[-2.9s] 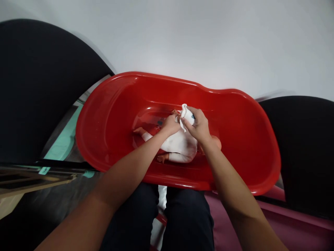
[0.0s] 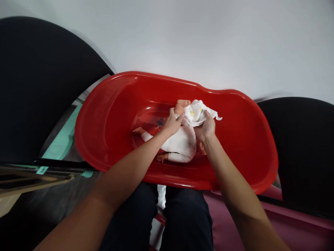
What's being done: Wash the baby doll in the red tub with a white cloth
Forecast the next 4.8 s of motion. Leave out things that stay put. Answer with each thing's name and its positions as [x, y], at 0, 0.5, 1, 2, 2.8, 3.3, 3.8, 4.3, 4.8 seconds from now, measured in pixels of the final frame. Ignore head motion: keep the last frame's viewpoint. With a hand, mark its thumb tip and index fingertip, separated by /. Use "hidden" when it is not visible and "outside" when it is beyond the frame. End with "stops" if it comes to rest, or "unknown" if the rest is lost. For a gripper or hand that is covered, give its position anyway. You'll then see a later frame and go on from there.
white patterned washcloth: hidden [205, 114] [187, 116] [190, 114] [191, 114] [191, 115] [217, 105] [188, 123] [189, 123]
left hand: [183, 113]/[177, 110] [181, 112]/[176, 109] [184, 124]/[185, 115] [185, 124]/[185, 120] [187, 118]/[187, 117] unknown

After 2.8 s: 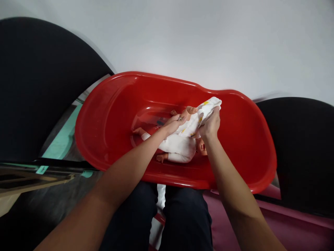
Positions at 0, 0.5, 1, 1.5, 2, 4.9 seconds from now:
white patterned washcloth: [190, 114] [191, 115] [216, 105] [188, 122] [188, 123] [200, 118]

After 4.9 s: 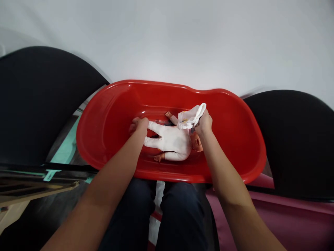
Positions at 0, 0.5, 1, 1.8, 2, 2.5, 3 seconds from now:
baby doll with white body: hidden hidden [176, 138] [174, 144] stops
white patterned washcloth: [192, 117] [197, 114] [202, 111] [175, 131] [175, 130] [177, 129] [176, 127]

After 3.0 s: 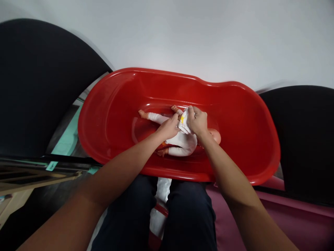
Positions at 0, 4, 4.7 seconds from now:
right hand: [189, 105]/[186, 115] [179, 115]/[179, 117] [182, 113]/[183, 121]

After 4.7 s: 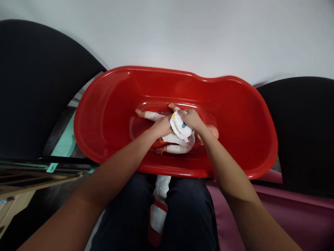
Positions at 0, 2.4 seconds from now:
baby doll with white body: [177, 139] [177, 132]
white patterned washcloth: [181, 125] [193, 112]
left hand: [181, 122]/[182, 113] [152, 115]/[151, 110]
right hand: [178, 110]/[180, 118] [196, 111]/[196, 109]

